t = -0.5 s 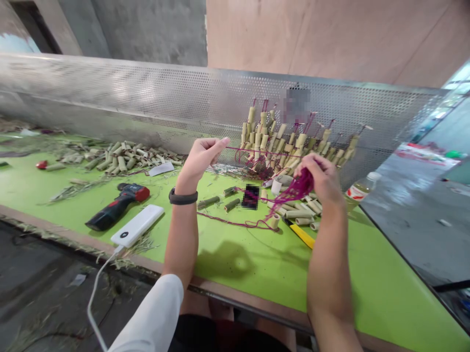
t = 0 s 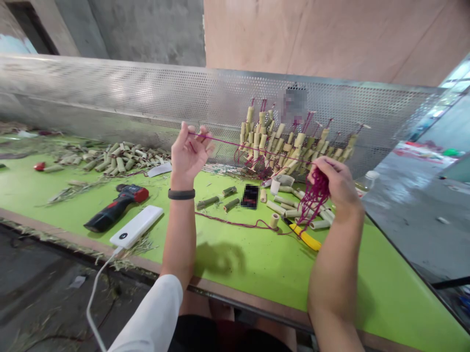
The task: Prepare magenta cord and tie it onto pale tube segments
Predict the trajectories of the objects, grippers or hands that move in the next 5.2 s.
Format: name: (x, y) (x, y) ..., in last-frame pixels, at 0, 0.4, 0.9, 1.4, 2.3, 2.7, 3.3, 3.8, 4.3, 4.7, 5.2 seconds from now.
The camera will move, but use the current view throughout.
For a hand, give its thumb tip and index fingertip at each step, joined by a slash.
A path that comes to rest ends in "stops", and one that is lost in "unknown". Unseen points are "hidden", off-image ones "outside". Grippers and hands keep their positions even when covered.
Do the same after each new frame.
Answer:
tangled magenta cord bundle: (316, 191) (315, 197) (318, 205) (308, 187) (308, 237) (232, 247) (312, 207) (329, 279) (268, 250) (270, 241) (272, 244)
left hand: (192, 115)/(199, 140) (177, 109)/(191, 136) (153, 110)/(164, 136) (144, 113)/(155, 138) (285, 176)/(276, 183) (277, 163)/(268, 170) (224, 134)/(215, 149) (245, 219)/(239, 222) (264, 221)/(264, 221) (272, 229)/(263, 238) (272, 229)/(266, 237)
right hand: (312, 161)/(312, 172) (307, 175)/(310, 179) (309, 193)/(320, 198) (317, 182)/(316, 178) unknown

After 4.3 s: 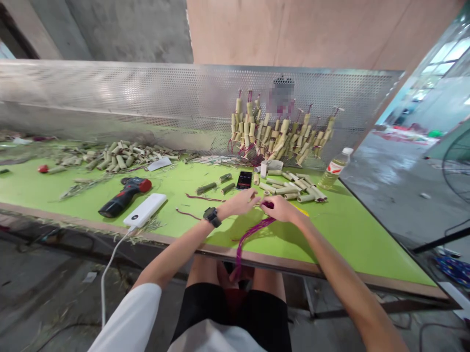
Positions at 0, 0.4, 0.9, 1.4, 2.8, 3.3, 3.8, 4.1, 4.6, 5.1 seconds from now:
tangled magenta cord bundle: (262, 221) (263, 214) (265, 217) (264, 218) (254, 212) (249, 210) (250, 211) (249, 212) (254, 218) (254, 216)
yellow utility knife: (302, 211) (302, 211) (302, 211) (302, 211) (275, 203) (278, 200) (278, 200) (277, 201) (272, 198) (274, 195)
left hand: (257, 197)/(258, 198) (264, 203)/(257, 212) (265, 204)/(260, 211) (266, 198)/(261, 205) (256, 190)/(255, 195) (259, 190)/(254, 193) (254, 198)/(260, 182) (253, 199)/(260, 180) (260, 209)/(272, 192) (261, 203)/(268, 192)
right hand: (262, 208)/(263, 211) (263, 207)/(263, 210) (267, 210)/(265, 213) (265, 202)/(267, 213) (268, 204)/(269, 205) (272, 201)/(273, 204) (271, 201)/(273, 203) (270, 202)/(272, 205) (259, 203)/(263, 206) (263, 199)/(266, 203)

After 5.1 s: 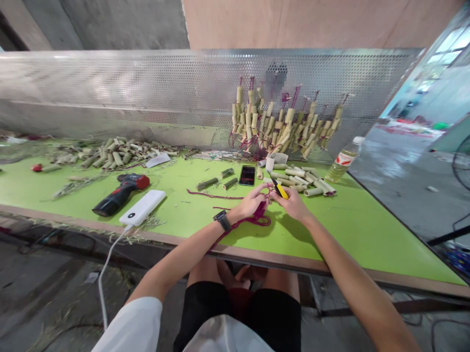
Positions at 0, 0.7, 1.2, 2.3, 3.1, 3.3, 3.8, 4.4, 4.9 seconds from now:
tangled magenta cord bundle: (258, 211) (254, 216) (254, 217) (245, 210) (245, 200) (245, 199) (246, 204) (245, 210) (253, 189)
yellow utility knife: (280, 189) (285, 186) (290, 187) (283, 196) (270, 199) (271, 195) (269, 195) (267, 197) (274, 212)
left hand: (267, 198)/(274, 186) (274, 194)/(270, 192) (277, 195)/(268, 199) (260, 190)/(257, 189) (256, 175)/(251, 179) (256, 173)/(252, 179) (256, 174)/(254, 180) (257, 179)/(255, 183) (264, 185)/(260, 186)
right hand: (269, 193)/(271, 197) (274, 188)/(277, 194) (277, 189)/(278, 193) (274, 200)/(281, 204) (263, 201)/(266, 207) (265, 198)/(267, 207) (264, 198)/(265, 207) (260, 200)/(263, 205) (265, 193)/(262, 204)

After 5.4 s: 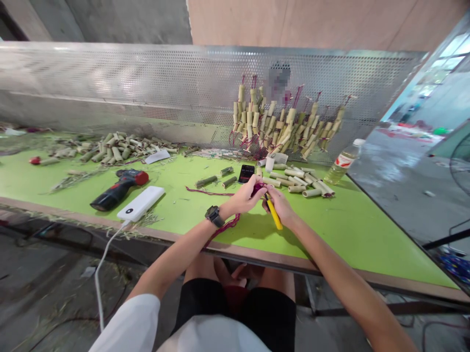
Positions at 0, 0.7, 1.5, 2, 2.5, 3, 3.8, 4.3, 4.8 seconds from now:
tangled magenta cord bundle: (257, 190) (259, 193) (260, 192) (263, 197) (264, 197) (263, 197) (262, 203) stops
left hand: (266, 189)/(262, 187) (267, 192)/(262, 190) (273, 200)/(262, 192) (276, 203)/(267, 197) (275, 206)/(271, 196) (270, 203)/(271, 192) (268, 203)/(266, 200) (267, 202)/(269, 198) (272, 207)/(273, 198)
right hand: (264, 184)/(260, 192) (270, 188)/(266, 192) (274, 194)/(271, 197) (281, 199)/(277, 201) (277, 209)/(272, 209) (274, 208)/(266, 209) (274, 206)/(268, 211) (281, 200)/(278, 204) (288, 196)/(282, 200)

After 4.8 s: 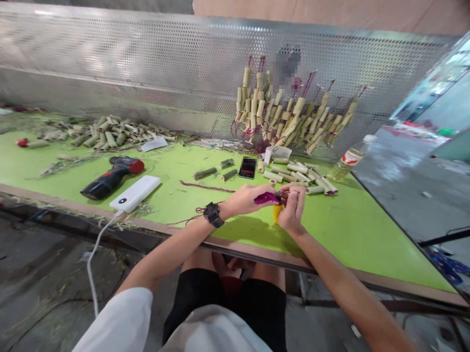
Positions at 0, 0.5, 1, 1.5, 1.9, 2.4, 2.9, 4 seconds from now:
tangled magenta cord bundle: (267, 198) (262, 195) (256, 187) (254, 185) (254, 183) (259, 184) stops
yellow utility knife: (278, 211) (271, 203) (265, 200) (269, 194) (265, 191) (271, 187) (271, 186) (282, 188)
left hand: (273, 204)/(275, 194) (267, 197)/(264, 195) (261, 188)/(255, 190) (257, 188)/(253, 188) (260, 182)/(253, 187) (263, 184)/(259, 190) (261, 183)/(257, 190) (271, 184)/(262, 190)
right hand: (292, 193)/(285, 196) (271, 198)/(271, 209) (267, 193)/(265, 199) (256, 196)/(257, 201) (253, 197)/(253, 200) (259, 193)/(258, 196) (260, 192)/(258, 191) (266, 187)/(265, 180)

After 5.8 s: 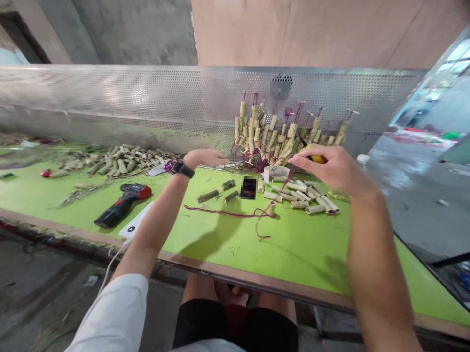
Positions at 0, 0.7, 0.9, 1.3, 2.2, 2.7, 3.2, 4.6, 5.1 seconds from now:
yellow utility knife: (316, 158) (297, 167) (294, 160) (297, 163) (282, 189) (285, 203) (288, 217) stops
pale tube segment with magenta cord attached: (272, 208) (272, 208) (272, 208) (272, 208) (271, 207) (260, 207) (260, 211) stops
short magenta cord strand: (273, 198) (252, 171) (243, 170) (239, 169) hidden hidden hidden (203, 188) (207, 196)
left hand: (229, 157)/(222, 153) (253, 169)/(250, 175) (242, 168)/(241, 174) (237, 164)/(237, 173) (279, 212)/(271, 203) (257, 209)/(255, 206) (255, 213)/(254, 203) (230, 186)/(231, 186) (237, 193)/(239, 194)
right hand: (292, 160)/(290, 164) (287, 168)/(288, 156) (286, 161)/(286, 157) (290, 168)/(291, 158) (284, 195)/(275, 185) (270, 209)/(260, 202) (264, 215)/(260, 210) (308, 206)/(302, 203) (303, 208)/(297, 202)

